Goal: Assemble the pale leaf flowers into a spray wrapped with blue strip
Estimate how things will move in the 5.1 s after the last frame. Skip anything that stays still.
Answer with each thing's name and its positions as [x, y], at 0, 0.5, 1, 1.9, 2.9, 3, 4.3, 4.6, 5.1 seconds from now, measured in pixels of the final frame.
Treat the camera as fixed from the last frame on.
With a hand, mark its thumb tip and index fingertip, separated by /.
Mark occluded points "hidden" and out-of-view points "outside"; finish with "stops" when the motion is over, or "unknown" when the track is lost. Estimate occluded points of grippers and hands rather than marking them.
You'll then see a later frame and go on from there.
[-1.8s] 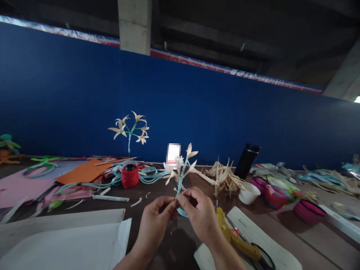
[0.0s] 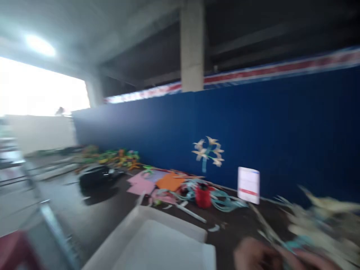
pale leaf flower spray: hidden [295, 230] [295, 224] [278, 226] [299, 229] [279, 228] [271, 231] [272, 230] [270, 227]

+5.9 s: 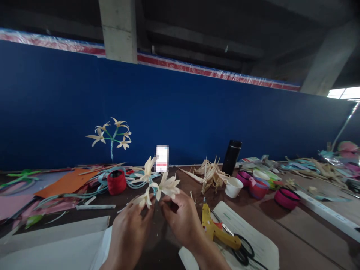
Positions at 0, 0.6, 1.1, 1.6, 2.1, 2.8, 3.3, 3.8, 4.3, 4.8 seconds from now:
pale leaf flower spray: [155, 186] [160, 177] [163, 172] [151, 177] [140, 183] [146, 176] [160, 171] [159, 169] [158, 171] [156, 173]
left hand: [152, 202]/[153, 198] [156, 197]/[155, 197] [159, 198]/[156, 198] [156, 199]/[157, 197] [154, 197]/[155, 197] [158, 196]/[154, 201] [160, 192]/[162, 189] [163, 197]/[164, 194] [156, 200]/[159, 196] [156, 200]/[156, 196]
right hand: [165, 204]/[160, 209] [166, 203]/[162, 204] [168, 203]/[164, 203] [167, 204]/[164, 208] [167, 204]/[164, 205] [162, 207]/[159, 204] [166, 199]/[165, 201] [164, 202]/[163, 206] [164, 200]/[158, 202] [164, 201]/[158, 201]

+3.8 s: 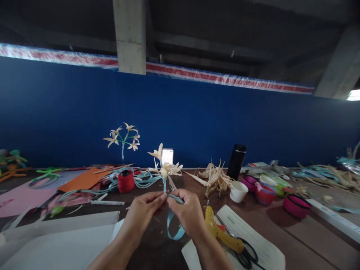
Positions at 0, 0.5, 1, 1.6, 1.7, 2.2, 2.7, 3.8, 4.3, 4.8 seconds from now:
pale leaf flower spray: [165, 169] [164, 171] [162, 173] [165, 171] [167, 168] [158, 171] [150, 178] [149, 178] [155, 181] [156, 186]
light blue strip: [172, 221] [168, 221] [168, 221] [169, 220] [169, 219] [166, 193] [163, 197] [167, 222] [160, 211] [159, 225]
left hand: [167, 194]/[169, 193] [161, 197]/[164, 194] [161, 197]/[161, 194] [162, 194]/[164, 191] [163, 191]/[165, 189] [162, 190]/[162, 193] [161, 193]/[162, 192] [156, 195]/[158, 198] [158, 197]/[160, 194] [157, 199]/[161, 195]
right hand: [168, 199]/[167, 202] [169, 198]/[163, 199] [169, 198]/[163, 198] [170, 196]/[164, 194] [171, 196]/[164, 193] [171, 195]/[165, 193] [167, 197]/[161, 198] [167, 198]/[163, 199] [167, 196]/[166, 195] [165, 197]/[166, 194]

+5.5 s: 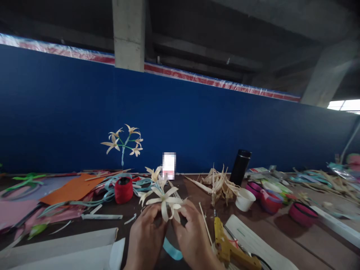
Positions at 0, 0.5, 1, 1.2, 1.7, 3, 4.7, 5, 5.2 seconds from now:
pale leaf flower spray: [161, 195] [155, 195] [155, 193] [156, 191] [156, 190] [157, 196] [151, 196] [151, 192] [150, 191]
light blue strip: [172, 249] [170, 247] [172, 247] [173, 248] [174, 250] [173, 249] [169, 262] [173, 258] [174, 258]
left hand: [166, 215]/[167, 208] [165, 213]/[167, 209] [162, 211]/[166, 215] [163, 211]/[165, 211] [168, 207]/[167, 207] [166, 213]/[168, 215] [163, 212]/[165, 214] [167, 211]/[165, 216] [169, 214]/[172, 212]

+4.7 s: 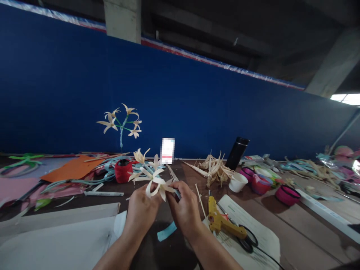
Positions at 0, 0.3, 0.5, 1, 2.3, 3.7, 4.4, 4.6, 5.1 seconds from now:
pale leaf flower spray: [151, 175] [151, 171] [151, 171] [160, 165] [160, 171] [168, 175] [174, 169] [175, 166] [169, 167]
light blue strip: [168, 229] [171, 226] [173, 226] [177, 229] [186, 238] [192, 227] [195, 224] [195, 227] [192, 225]
left hand: [162, 189]/[164, 192] [167, 189]/[165, 193] [169, 191]/[171, 190] [172, 187]/[174, 189] [166, 188]/[165, 188] [168, 191]/[169, 191] [170, 190]/[167, 194] [171, 189]/[166, 195] [170, 189]/[168, 192]
right hand: [170, 192]/[168, 189] [171, 193]/[169, 190] [171, 192]/[171, 190] [173, 188]/[174, 188] [176, 192]/[175, 180] [175, 192]/[170, 192] [176, 193]/[173, 193] stops

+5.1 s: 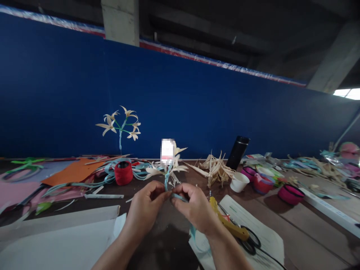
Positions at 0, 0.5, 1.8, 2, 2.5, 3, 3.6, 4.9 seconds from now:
pale leaf flower spray: [168, 169] [157, 179] [164, 173] [160, 174] [153, 171] [150, 168] [158, 170] [167, 174]
light blue strip: [192, 227] [189, 244] [190, 249] [190, 252] [174, 193] [175, 188] [175, 197] hidden
left hand: [169, 191]/[167, 193] [165, 192]/[165, 193] [168, 194]/[169, 193] [166, 192]/[167, 192] [161, 191]/[161, 195] [163, 187]/[162, 192] [168, 193]/[163, 198] [164, 196]/[165, 200]
right hand: [174, 199]/[172, 196] [169, 199]/[169, 196] [168, 199]/[164, 197] [169, 200]/[169, 201] [184, 190]/[183, 193] [188, 184]/[186, 187] [181, 186]/[177, 172] [173, 196]/[174, 200]

